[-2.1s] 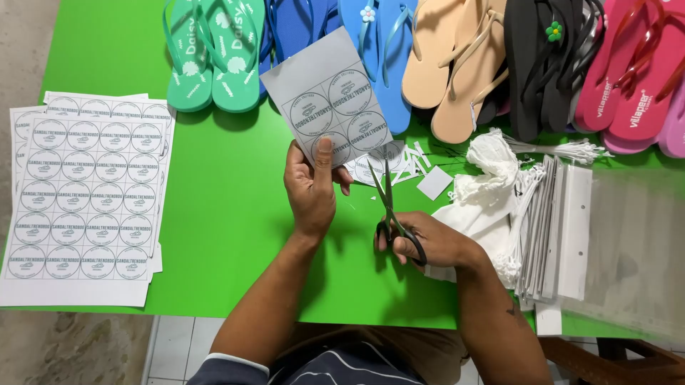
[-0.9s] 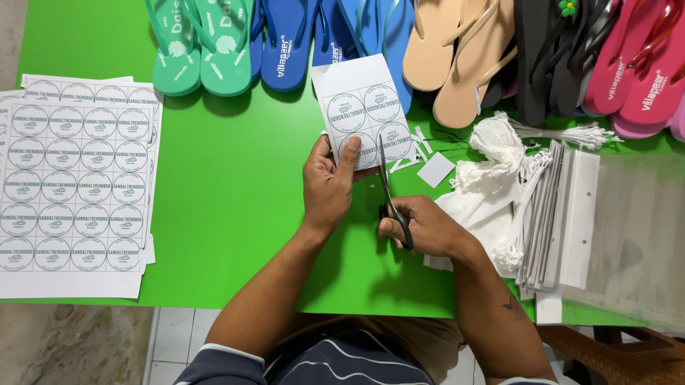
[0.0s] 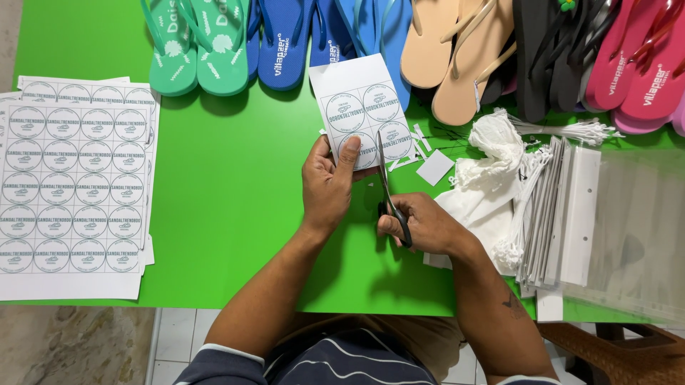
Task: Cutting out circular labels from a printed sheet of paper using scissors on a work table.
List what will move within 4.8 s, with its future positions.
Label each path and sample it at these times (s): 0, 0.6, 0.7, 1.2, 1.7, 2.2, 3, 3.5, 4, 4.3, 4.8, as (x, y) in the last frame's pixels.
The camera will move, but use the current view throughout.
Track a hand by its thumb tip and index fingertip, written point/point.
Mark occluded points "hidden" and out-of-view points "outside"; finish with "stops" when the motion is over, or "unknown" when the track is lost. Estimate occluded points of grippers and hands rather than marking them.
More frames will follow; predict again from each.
printed label sheet piece: (360, 109) (359, 110) (359, 110) (359, 111) (360, 110) (359, 111) (357, 108) (356, 106) (344, 114) stops
left hand: (356, 133)/(356, 139) (356, 132)/(355, 138) (356, 131)/(356, 136) (356, 132)/(356, 137) (355, 133)/(355, 139) (354, 132)/(354, 140) (351, 131)/(352, 137) (351, 130)/(351, 137) (337, 120)/(333, 136) (346, 125)/(342, 133) (344, 126)/(340, 137)

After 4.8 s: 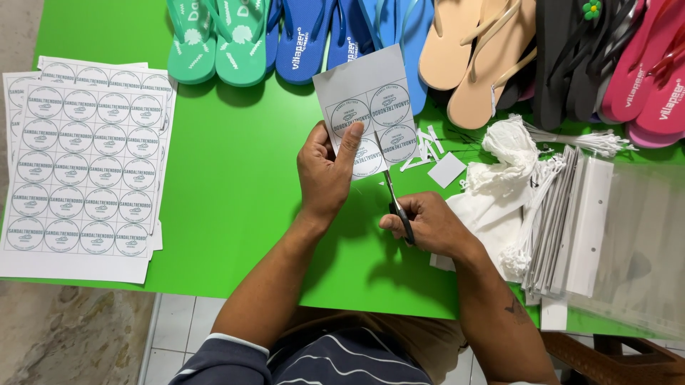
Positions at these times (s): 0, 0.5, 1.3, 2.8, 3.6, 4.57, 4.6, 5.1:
printed label sheet piece: (365, 110) (373, 112) (378, 116) (385, 123) (375, 130) (385, 138) stops
left hand: (362, 122)/(356, 133) (367, 124)/(363, 132) (372, 130)/(368, 135) (385, 136)/(378, 140) (370, 123)/(363, 141) (379, 132)/(373, 145) stops

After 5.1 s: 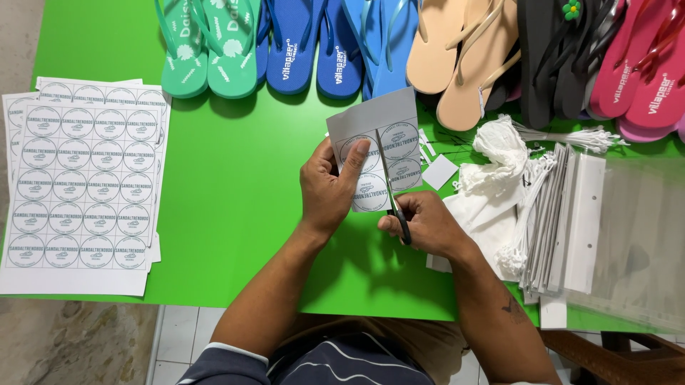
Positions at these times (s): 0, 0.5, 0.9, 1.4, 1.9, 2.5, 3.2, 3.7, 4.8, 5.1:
black-handled scissors: (392, 200) (393, 199) (388, 201) (389, 200) (390, 199) (394, 196) (475, 155) (471, 159) (459, 160) (433, 160)
printed label sheet piece: (375, 147) (375, 148) (368, 150) (373, 154) (378, 158) (383, 168) (305, 156) (297, 177) stops
left hand: (370, 139)/(365, 153) (373, 142)/(367, 158) (363, 137)/(358, 157) (368, 140)/(364, 156) (379, 141)/(371, 157) (390, 151)/(381, 166) (315, 134)/(302, 143) (391, 219)/(370, 205) (390, 218)/(363, 201) (394, 214)/(363, 199)
right hand: (376, 218)/(393, 230) (376, 218)/(394, 230) (375, 220)/(394, 230) (373, 220)/(392, 230) (373, 218)/(394, 229) (376, 212)/(393, 228) (457, 149)/(439, 182) (456, 157)/(442, 192) (444, 158)/(432, 189) (400, 188)/(417, 182)

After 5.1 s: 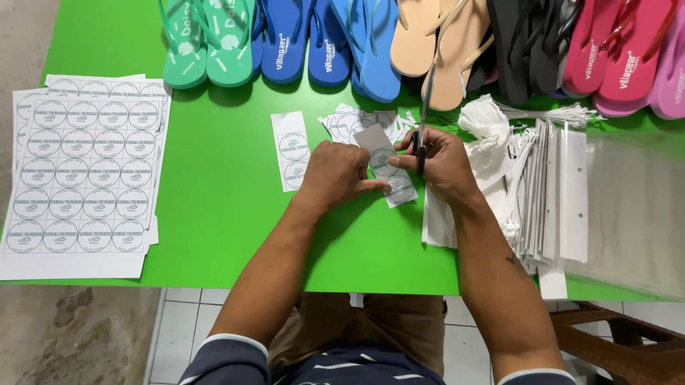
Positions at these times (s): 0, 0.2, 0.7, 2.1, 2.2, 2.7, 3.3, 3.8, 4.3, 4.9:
black-handled scissors: (422, 130) (420, 125) (452, 119) (458, 122) (465, 123) (407, 146) (386, 167) stops
printed label strip: (385, 165) (389, 155) (402, 155) (373, 130) (378, 129) (321, 90) (358, 110) stops
left hand: (388, 190)/(357, 177) (392, 173)/(358, 172) (404, 174)/(394, 171) (380, 127)/(374, 130) (381, 128)/(376, 131) (320, 98)/(321, 96) (360, 118)/(356, 111) stops
right hand: (392, 161)/(408, 155) (397, 154)/(413, 146) (407, 137)/(427, 135) (410, 136)/(417, 136) (419, 135)/(426, 135) (409, 161)/(382, 180) (376, 187)/(379, 202) stops

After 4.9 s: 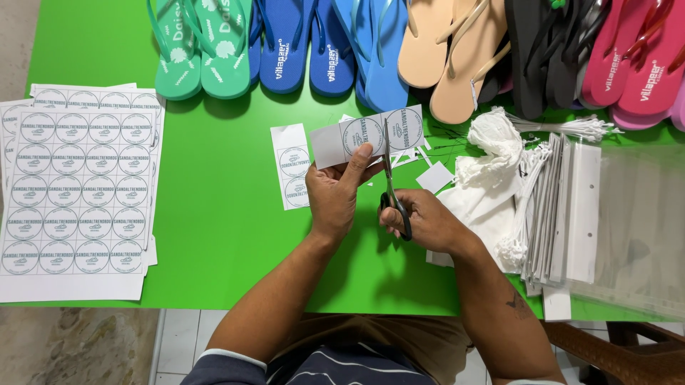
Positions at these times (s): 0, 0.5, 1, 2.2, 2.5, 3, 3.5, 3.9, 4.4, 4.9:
black-handled scissors: (391, 192) (390, 191) (389, 190) (388, 191) (382, 193) (383, 192) (382, 191) (383, 194) (414, 178) (490, 152)
printed label strip: (367, 136) (365, 136) (363, 134) (359, 136) (352, 141) (355, 142) (356, 142) (355, 146) (299, 135) (374, 165)
single square label: hidden hidden hidden hidden hidden hidden hidden hidden (343, 114) (418, 174)
left hand: (371, 146)/(364, 137) (368, 146)/(362, 137) (367, 144)/(361, 136) (361, 144)/(355, 134) (364, 144)/(357, 133) (369, 146)/(361, 134) (370, 146)/(362, 134) (369, 147)/(362, 135) (327, 129)/(317, 124) (401, 172)/(387, 162)
right hand: (377, 210)/(386, 224) (377, 207)/(387, 225) (375, 205)/(384, 225) (371, 208)/(385, 226) (368, 214)/(380, 229) (369, 214)/(381, 228) (368, 212)/(381, 228) (366, 212)/(382, 228) (389, 201)/(399, 213) (430, 158)/(456, 144)

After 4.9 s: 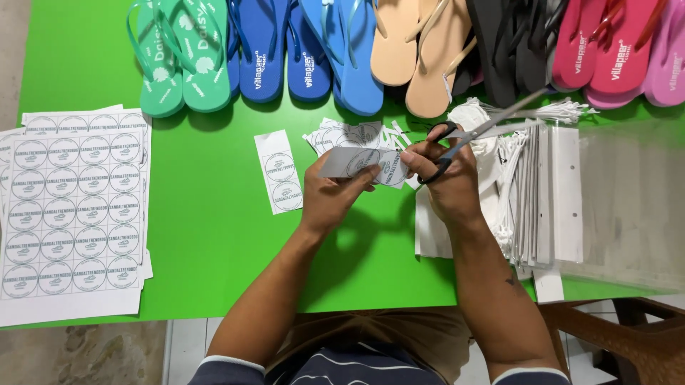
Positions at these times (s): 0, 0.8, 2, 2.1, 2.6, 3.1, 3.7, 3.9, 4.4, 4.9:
black-handled scissors: (462, 141) (475, 138) (451, 148) (461, 145) (476, 142) (468, 142) (466, 141) (460, 143) (471, 145) (422, 147)
printed label strip: (351, 163) (350, 165) (368, 158) (381, 140) (393, 130) (385, 136) (388, 170) (387, 172) (385, 144) (349, 132)
single square label: (393, 168) (392, 147) (378, 143) (353, 148) (296, 121) (310, 126) stops
left hand: (377, 167)/(365, 159) (380, 164)/(364, 168) (391, 177)/(378, 166) (371, 160)/(369, 152) (293, 135)/(280, 123) (318, 128)/(319, 119) (385, 175)/(372, 183) (383, 173)/(376, 175) (372, 153)/(366, 158) (346, 139)/(340, 148)
right hand: (406, 152)/(430, 136) (426, 133)/(441, 130) (389, 159)/(421, 140) (408, 146)/(439, 132) (419, 137)/(448, 129) (411, 142)/(438, 135) (414, 139)/(430, 134) (399, 148)/(426, 138) (411, 146)/(438, 136) (404, 153)/(386, 164)

